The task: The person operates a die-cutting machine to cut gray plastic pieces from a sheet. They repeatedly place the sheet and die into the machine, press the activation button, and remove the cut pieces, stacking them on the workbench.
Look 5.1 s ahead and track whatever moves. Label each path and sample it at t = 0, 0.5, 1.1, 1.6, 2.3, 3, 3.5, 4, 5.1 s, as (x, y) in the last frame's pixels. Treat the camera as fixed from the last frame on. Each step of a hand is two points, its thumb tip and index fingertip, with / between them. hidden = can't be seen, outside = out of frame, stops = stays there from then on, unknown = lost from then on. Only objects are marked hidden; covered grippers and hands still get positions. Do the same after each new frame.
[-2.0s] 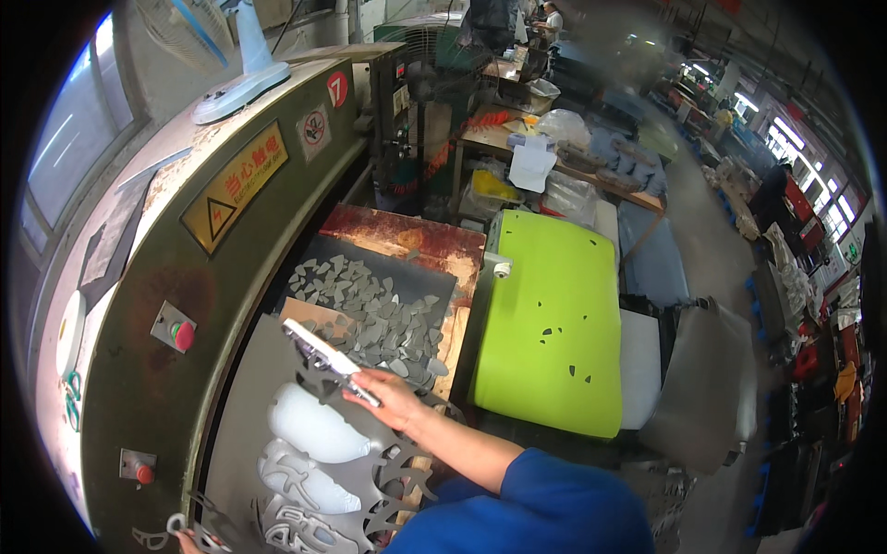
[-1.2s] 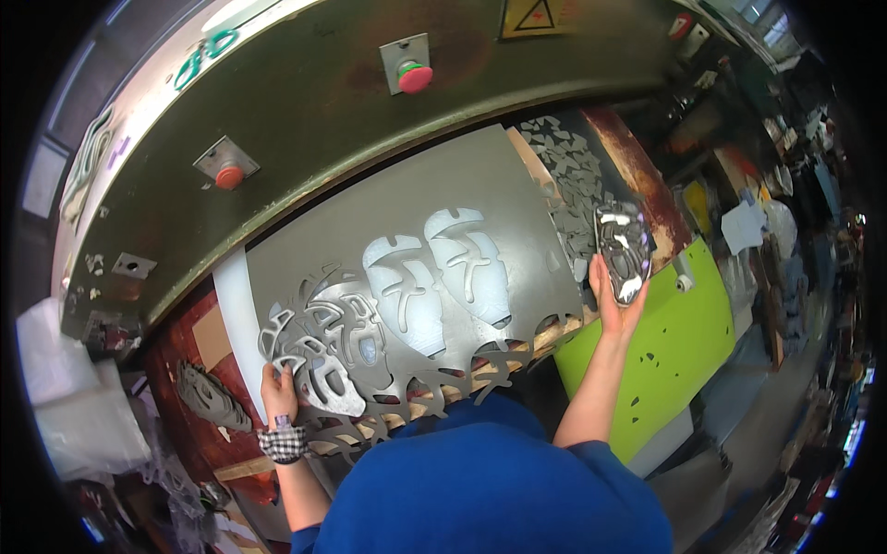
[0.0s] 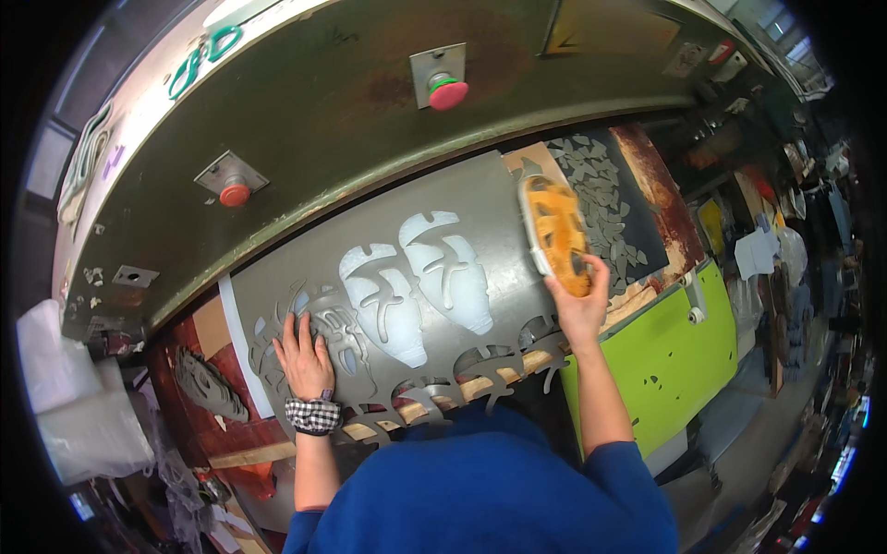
orange and white cutting die: (556, 233) (494, 225) (508, 202) (490, 204) (507, 221) (487, 231) (486, 234) (501, 212) (490, 253)
gray plastic sheet: (395, 284) (395, 284) (395, 284) (395, 284) (395, 284) (395, 284) (395, 284) (395, 284) (393, 329)
white cutting board: (388, 277) (388, 277) (388, 277) (388, 277) (388, 277) (388, 277) (388, 277) (388, 277) (387, 316)
red wooden sliding table: (409, 284) (409, 284) (409, 284) (409, 284) (409, 284) (409, 284) (409, 284) (409, 284) (413, 330)
left hand: (317, 343)/(306, 318) (322, 337)/(313, 312) (335, 314)/(318, 295) (317, 324)/(305, 302) (311, 343)/(300, 318) unknown
right hand: (545, 283)/(577, 259) (491, 283)/(521, 238) (540, 243)/(539, 221) (622, 244)/(632, 240) (507, 279)/(539, 232) (496, 291)/(525, 240) (497, 290)/(525, 238) (501, 278)/(537, 237) (478, 272)/(514, 241)

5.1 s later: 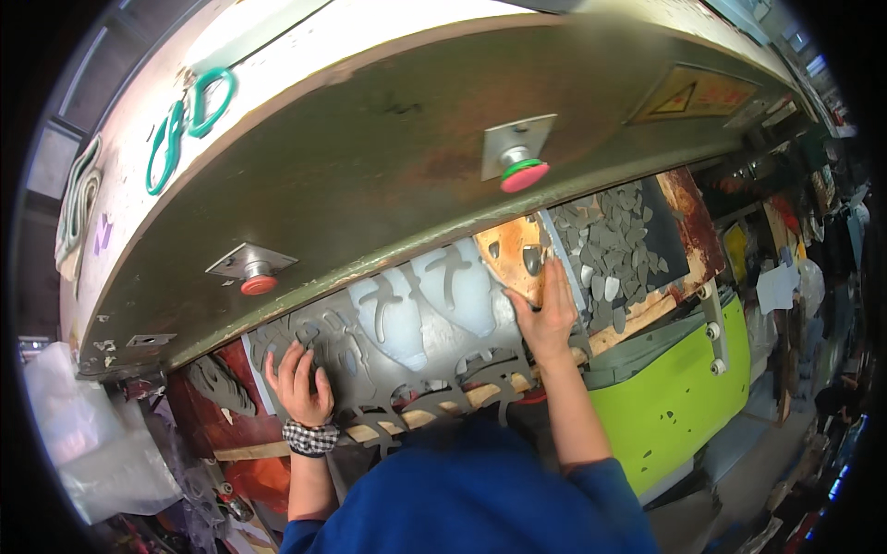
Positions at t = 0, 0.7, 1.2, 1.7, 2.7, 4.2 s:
orange and white cutting die: (516, 255) hidden hidden (528, 166) (673, 209) (603, 233)
gray plastic sheet: (409, 332) (357, 183) (414, 204) (439, 226) (395, 253) (395, 253)
white cutting board: (402, 316) (399, 240) (398, 189) (407, 201) (407, 255) (407, 255)
red wooden sliding table: (430, 332) (441, 269) (466, 199) (470, 202) (406, 273) (406, 273)
bunch of gray cut pieces: (291, 353) (291, 353) (291, 353) (291, 353) (291, 353) (312, 282)
left hand: (311, 357)/(300, 337) (247, 300)/(248, 299) (311, 267)/(303, 256) (301, 273)/(294, 257) (394, 227)/(385, 197) (246, 289)/(247, 255)
right hand: (502, 275)/(542, 244) (444, 67)/(530, 39) (527, 160)/(540, 162) (555, 206)/(570, 190) (671, 230)/(690, 225) (591, 248)/(614, 230)

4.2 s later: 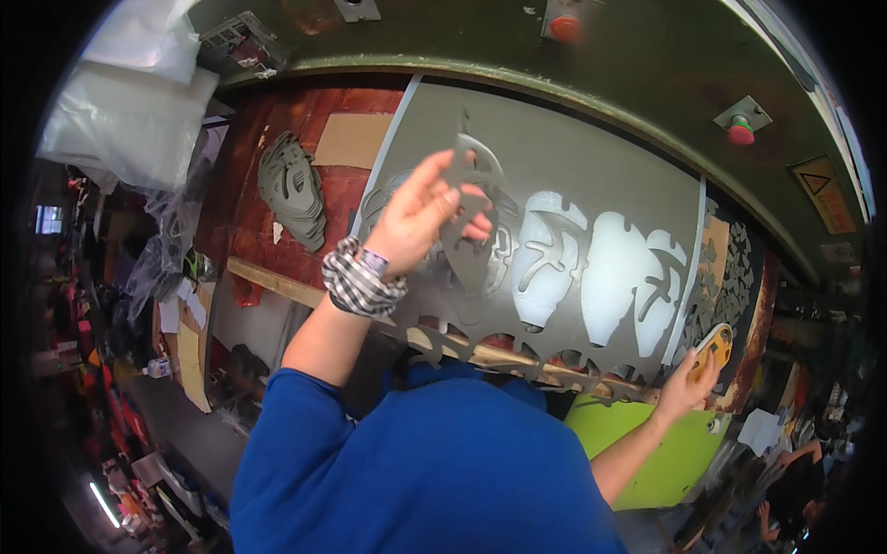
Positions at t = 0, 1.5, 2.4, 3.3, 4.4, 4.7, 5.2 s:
orange and white cutting die: (711, 353) (692, 368) stops
gray plastic sheet: (541, 229) (541, 229) (517, 227) (504, 216) (475, 221) (434, 204) (405, 195)
bunch of gray cut pieces: (471, 208) (409, 50) (376, 239) (389, 226) (224, 68) (222, 101) (282, 157)
left hand: (451, 194)/(465, 157) (334, 8)/(363, 1) (362, 307)/(378, 289) (365, 303)/(390, 284) (109, 72)/(139, 43) (151, 93)/(172, 75) (286, 182)/(285, 158)
right hand: (692, 352)/(712, 351) (482, 331)/(474, 309) (412, 303)/(413, 303) (428, 283)/(423, 297) (405, 330)/(409, 338) (435, 347)/(428, 331) (479, 326)/(477, 307)

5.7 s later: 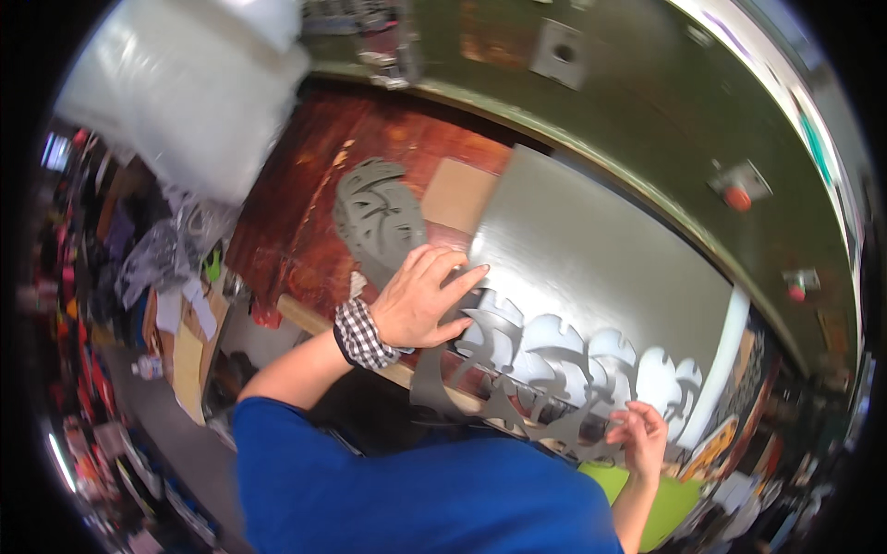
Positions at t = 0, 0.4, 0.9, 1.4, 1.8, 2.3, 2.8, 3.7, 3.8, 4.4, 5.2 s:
orange and white cutting die: (710, 449) (736, 424) (723, 420) (716, 461) (690, 359) (581, 256) (601, 190) (601, 190) (601, 190) (585, 216) (675, 285)
gray plastic sheet: (589, 298) (650, 309) (642, 326) (653, 349) (643, 337) (651, 312) (670, 263) (676, 260) (685, 281) (590, 302) (590, 302)
white cutting board: (596, 298) (596, 298) (596, 298) (596, 298) (596, 298) (596, 298) (609, 268) (605, 228) (609, 239) (605, 279) (605, 279)
red wooden sliding table: (534, 270) (534, 270) (534, 270) (534, 270) (534, 270) (534, 270) (629, 264) (703, 295) (717, 311) (563, 287) (563, 287)
left hand: (458, 321)/(476, 273) (523, 275)/(536, 231) (510, 282)/(516, 244) (536, 310)/(547, 268) (547, 313)/(549, 271) (537, 283)/(542, 245) (513, 223)/(505, 224) (554, 202)/(541, 206) (563, 204)/(549, 205) (565, 244)/(570, 224) (552, 240)/(539, 246)
right hand: (632, 415)/(629, 402) (698, 427)/(714, 424) (696, 429)/(724, 430) (716, 485)/(713, 445) (676, 416)/(704, 372) (566, 308)/(616, 269) (796, 270)/(815, 293) (737, 326)/(741, 329) (748, 338)/(756, 341) (602, 257)/(638, 221) (678, 319)/(705, 296)

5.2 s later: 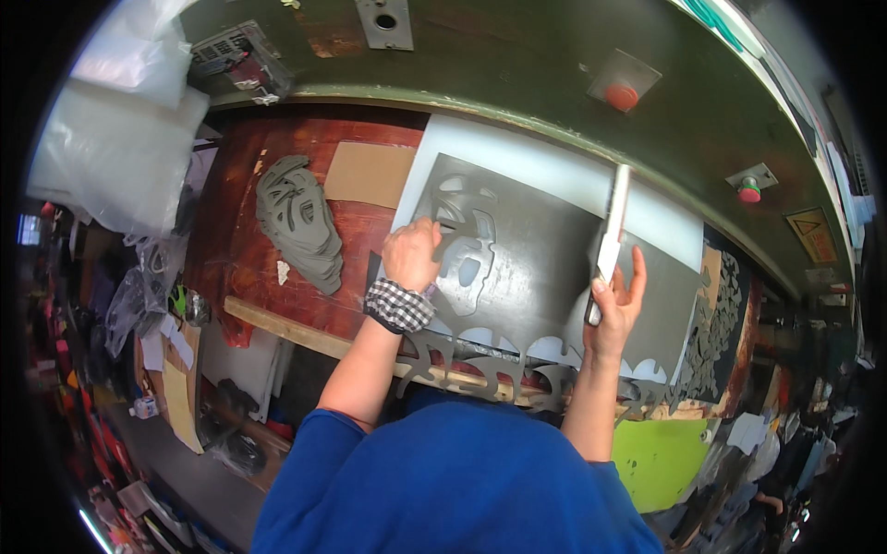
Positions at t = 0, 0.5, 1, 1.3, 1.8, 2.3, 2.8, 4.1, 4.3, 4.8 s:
orange and white cutting die: (610, 242) (535, 252) (527, 195) (527, 195) (527, 195) (527, 195) (548, 266) (583, 285) (596, 253) (596, 254)
gray plastic sheet: (547, 270) (547, 270) (554, 246) (559, 201) (568, 213) (565, 244) (565, 301) (565, 301) (576, 266) (572, 275)
white cutting board: (554, 242) (550, 253) (537, 243) (534, 210) (546, 207) (556, 227) (556, 270) (553, 283) (559, 258) (555, 257)
red wooden sliding table: (506, 256) (506, 256) (532, 249) (548, 208) (553, 222) (548, 248) (533, 296) (533, 296) (551, 275) (553, 284)
left hand: (436, 228)/(425, 237) (407, 245)/(403, 222) (394, 231)/(393, 235) (413, 165)/(411, 172) (407, 168)/(405, 174) (380, 247)/(378, 246) (497, 261)/(499, 252) (384, 299)/(384, 279) (373, 288)/(366, 270) (378, 263)/(374, 277)
right hand: (591, 284)/(632, 249) (507, 308)/(559, 257) (679, 214)/(707, 219) (736, 184)/(769, 221) (695, 274)/(697, 278) (646, 249)/(670, 238) (531, 327)/(583, 277) (569, 345)/(621, 310) (609, 299)/(652, 267) (649, 296)/(672, 279)

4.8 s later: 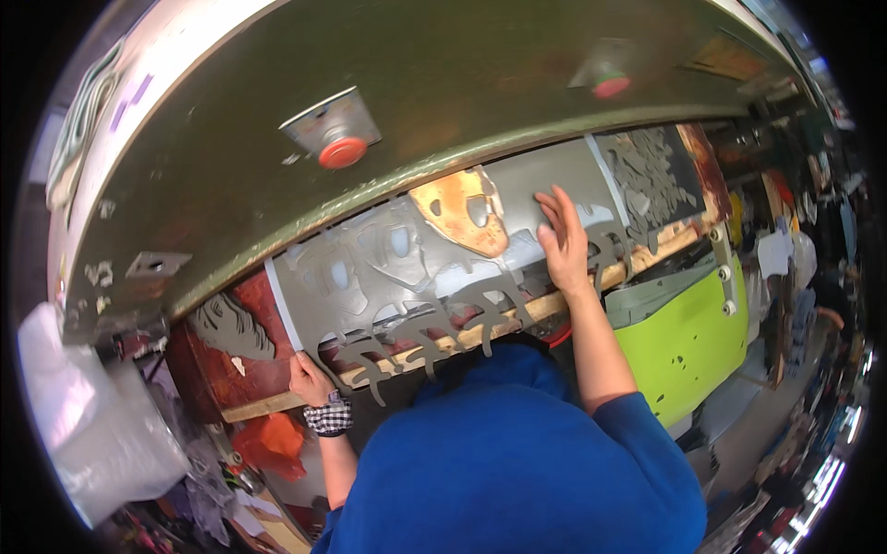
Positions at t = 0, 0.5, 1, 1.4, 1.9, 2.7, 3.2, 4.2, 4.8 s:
orange and white cutting die: (462, 211) (462, 211) (462, 211) (462, 211) (459, 211) (633, 203) (590, 198) (545, 188) hidden
red wooden sliding table: (450, 263) (456, 262) (445, 262) (448, 258) (440, 247) (440, 247) (440, 247) (456, 254) (468, 236)
left hand: (299, 353)/(307, 362) (290, 338)/(299, 346) (286, 335)/(292, 342) (297, 345)/(306, 357) (300, 346)/(284, 337) (409, 226)/(401, 197) (401, 221)/(402, 201) (312, 369)/(297, 363) (287, 327)/(282, 322)
right hand: (534, 224)/(552, 187) (600, 125)/(688, 123) (568, 245)/(611, 212) (509, 315)/(523, 280) (476, 272)/(498, 218) (627, 248)/(658, 210) (593, 257)/(627, 199) (597, 247)/(616, 215) (578, 133)/(675, 120)

